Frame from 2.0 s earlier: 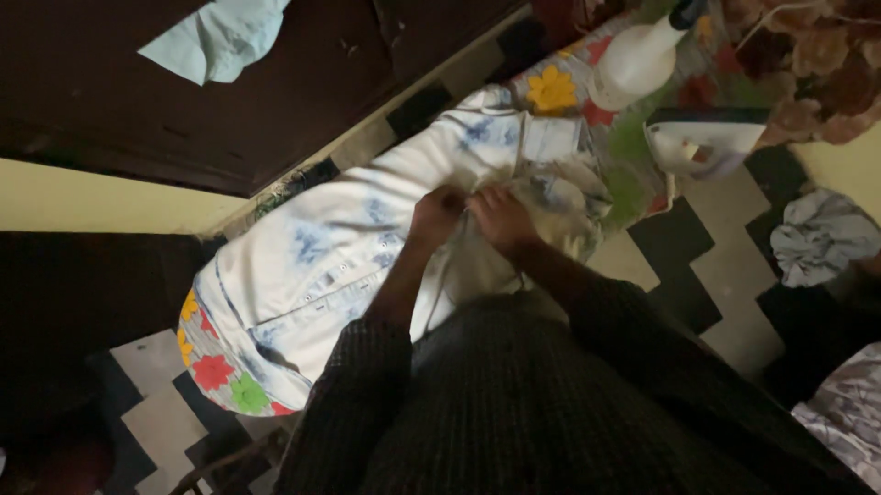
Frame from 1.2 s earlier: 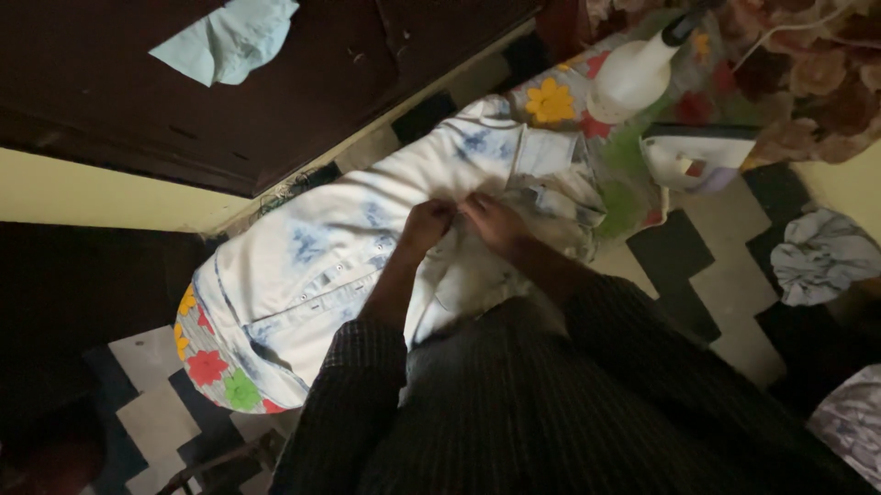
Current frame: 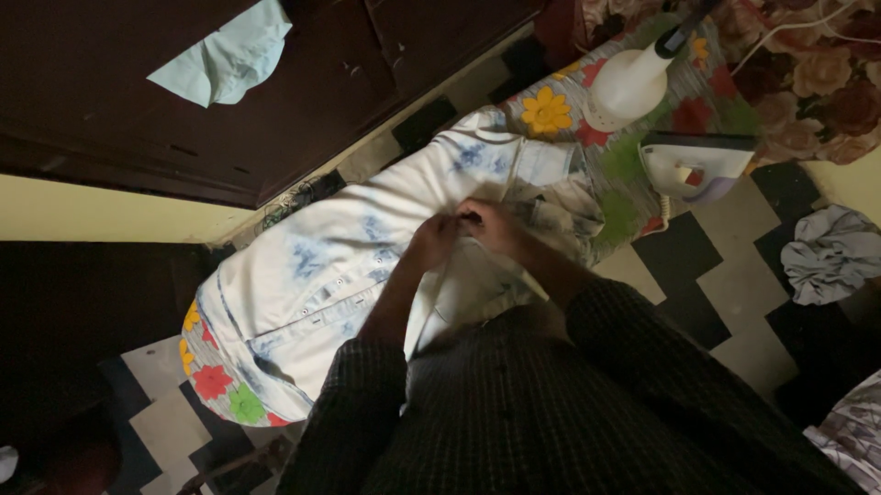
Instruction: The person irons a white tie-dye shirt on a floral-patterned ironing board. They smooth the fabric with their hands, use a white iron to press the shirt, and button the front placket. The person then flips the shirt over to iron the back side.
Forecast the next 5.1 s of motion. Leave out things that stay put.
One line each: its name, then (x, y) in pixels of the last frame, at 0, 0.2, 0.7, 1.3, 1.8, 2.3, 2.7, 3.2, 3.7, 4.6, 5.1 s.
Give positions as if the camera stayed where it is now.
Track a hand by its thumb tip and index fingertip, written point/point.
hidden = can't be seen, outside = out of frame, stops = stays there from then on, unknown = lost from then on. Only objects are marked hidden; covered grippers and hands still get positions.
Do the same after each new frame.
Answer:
white and blue tie-dye shirt: (390, 269) (389, 272) (384, 274) (394, 266) (370, 287) (386, 265) stops
left hand: (456, 222)/(455, 224) (461, 223)/(457, 225) (460, 224)/(460, 224) (407, 300)/(406, 295) (420, 252)/(413, 245) (416, 251)/(425, 248) (414, 249)/(422, 249) (416, 260)/(423, 251) (416, 256)/(420, 250) (417, 252)/(421, 249) (430, 250)/(425, 243)
right hand: (461, 226)/(461, 217) (465, 222)/(461, 215) (467, 219)/(462, 211) (441, 269)/(428, 255) (443, 269)/(437, 259) (420, 261)/(418, 256) (417, 259)/(416, 251) (426, 259)/(424, 249) (423, 261)/(417, 250) (427, 250)/(431, 242) (442, 268)/(436, 260)

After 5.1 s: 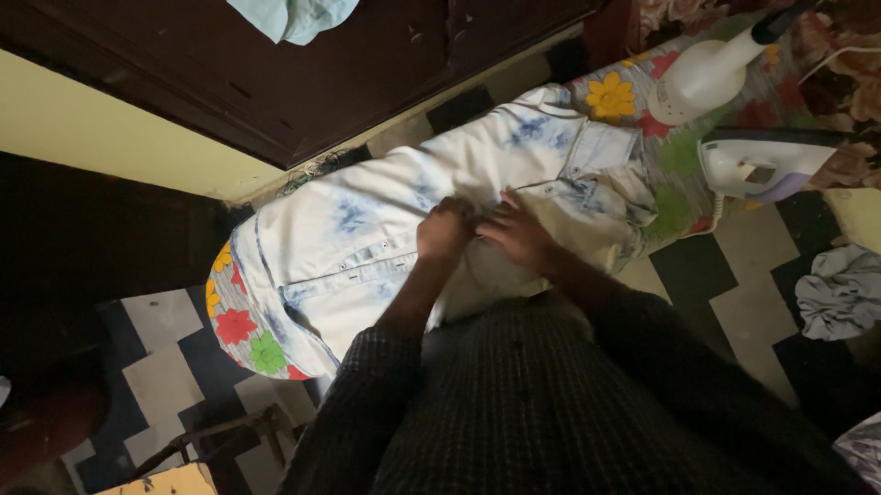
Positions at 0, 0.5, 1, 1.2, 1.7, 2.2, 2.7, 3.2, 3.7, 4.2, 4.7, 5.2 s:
left hand: (474, 220)/(469, 213) (455, 209)/(451, 201) (457, 217)/(455, 205) (461, 222)/(463, 209) (464, 217)/(463, 210) (463, 215)/(463, 210) (467, 212)/(464, 211) (397, 241)/(392, 241) (446, 459)/(479, 479) outside outside (410, 239)/(407, 236)
right hand: (484, 240)/(479, 231) (470, 223)/(470, 215) (470, 221)/(472, 211) (472, 222)/(473, 211) (473, 212)/(474, 205) (475, 208)/(476, 203) (471, 211)/(474, 202) (448, 237)/(441, 226) (440, 265)/(437, 261) (437, 256)/(435, 251) (445, 257)/(444, 254) (446, 254)/(443, 248)

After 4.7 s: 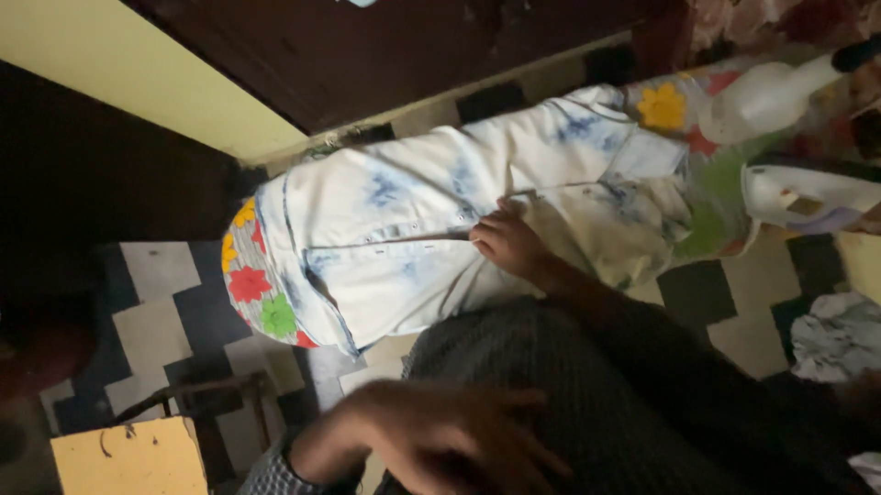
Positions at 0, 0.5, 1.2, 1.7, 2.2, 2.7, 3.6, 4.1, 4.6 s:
left hand: outside (442, 221)/(440, 218) (444, 218)/(446, 212) (442, 219)/(446, 212) (449, 225)/(447, 214) (443, 225)/(448, 213) (449, 223)/(450, 217) (402, 233)/(398, 225) (370, 259)/(366, 249)
right hand: (475, 244)/(475, 241) (477, 241)/(475, 235) (457, 220)/(459, 214) (457, 221)/(459, 212) (459, 221)/(461, 214) (458, 222)/(460, 211) (462, 222)/(460, 214) (461, 226)/(456, 217) (419, 245)/(422, 227)

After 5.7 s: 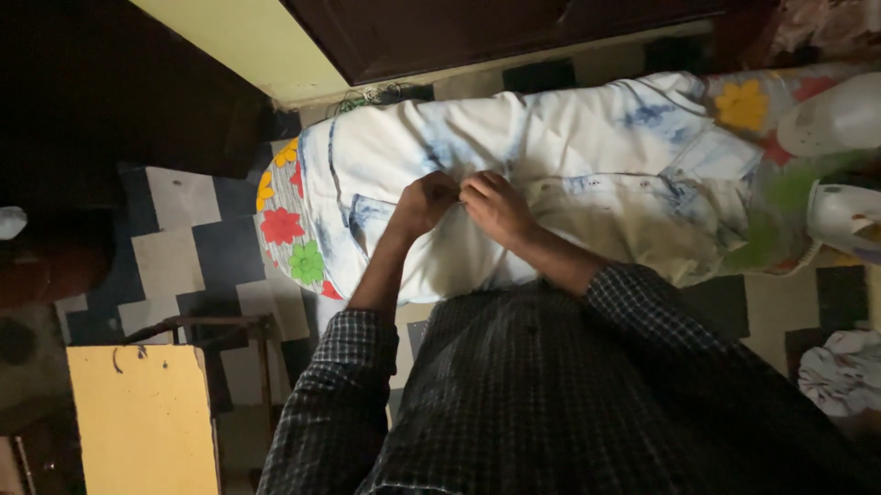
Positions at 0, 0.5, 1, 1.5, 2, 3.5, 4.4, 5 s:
white and blue tie-dye shirt: (516, 186) (519, 190) (517, 188) (518, 188) (517, 187) (518, 186) (503, 181) (533, 190)
left hand: (454, 197)/(452, 189) (451, 205)/(452, 196) (451, 206)/(452, 203) (448, 200)/(452, 196) (448, 199)/(451, 195) (452, 199)/(446, 187) (392, 252)/(390, 252) (446, 210)/(451, 199)
right hand: (466, 205)/(465, 198) (460, 204)/(462, 198) (463, 199)/(464, 198) (462, 197)/(462, 194) (460, 203)/(460, 194) (465, 190)/(464, 191) (435, 223)/(423, 214) (474, 256)/(467, 248)

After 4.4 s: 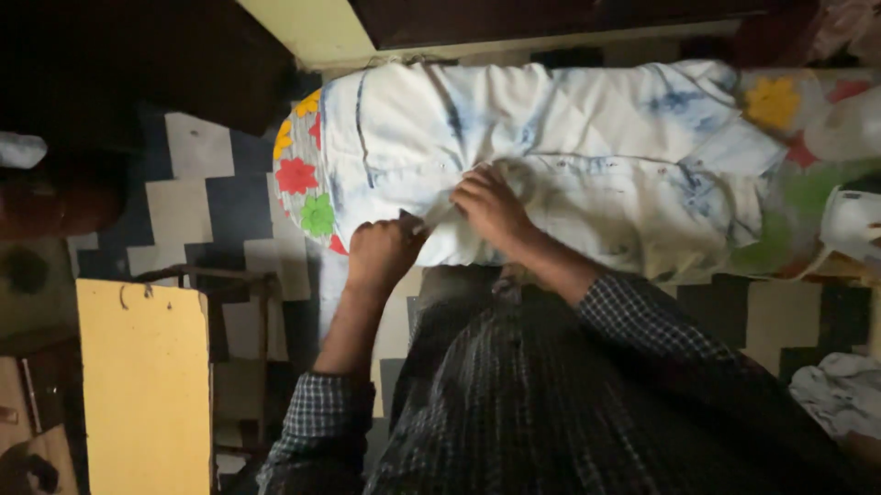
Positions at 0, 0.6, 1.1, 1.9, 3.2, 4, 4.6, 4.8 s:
white and blue tie-dye shirt: (537, 165) (566, 178) (596, 181) (592, 179) (595, 182) (592, 183) stops
left hand: (419, 229)/(415, 229) (474, 191)/(480, 181) (494, 200)/(502, 184) (500, 215)/(498, 182) (434, 224)/(437, 216) (442, 180)/(420, 164) (449, 221)/(449, 216) (432, 193)/(431, 190)
right hand: (463, 204)/(451, 193) (499, 240)/(493, 231) (509, 203)/(510, 194) (505, 192)/(504, 185) (525, 208)/(519, 206) (513, 230)/(512, 217) (483, 246)/(479, 230) (503, 241)/(497, 230)

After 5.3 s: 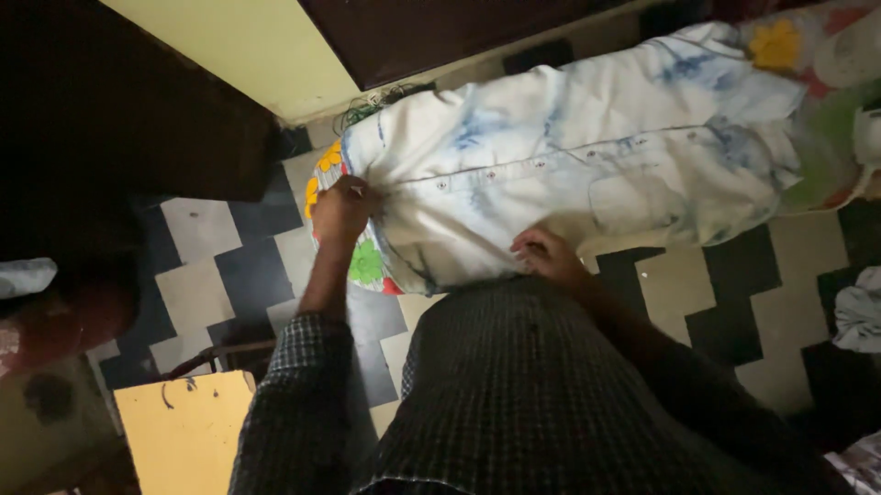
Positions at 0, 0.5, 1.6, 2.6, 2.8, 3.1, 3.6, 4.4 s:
white and blue tie-dye shirt: (557, 162) (535, 162) (591, 171) (765, 25) (668, 24) (592, 20) (471, 12) (511, 144)
left hand: (374, 196)/(362, 188) (344, 194)/(332, 188) (720, 107)/(749, 96) outside outside unknown
right hand: (521, 251)/(518, 247) (675, 192)/(682, 185) (725, 241)/(735, 225) unknown

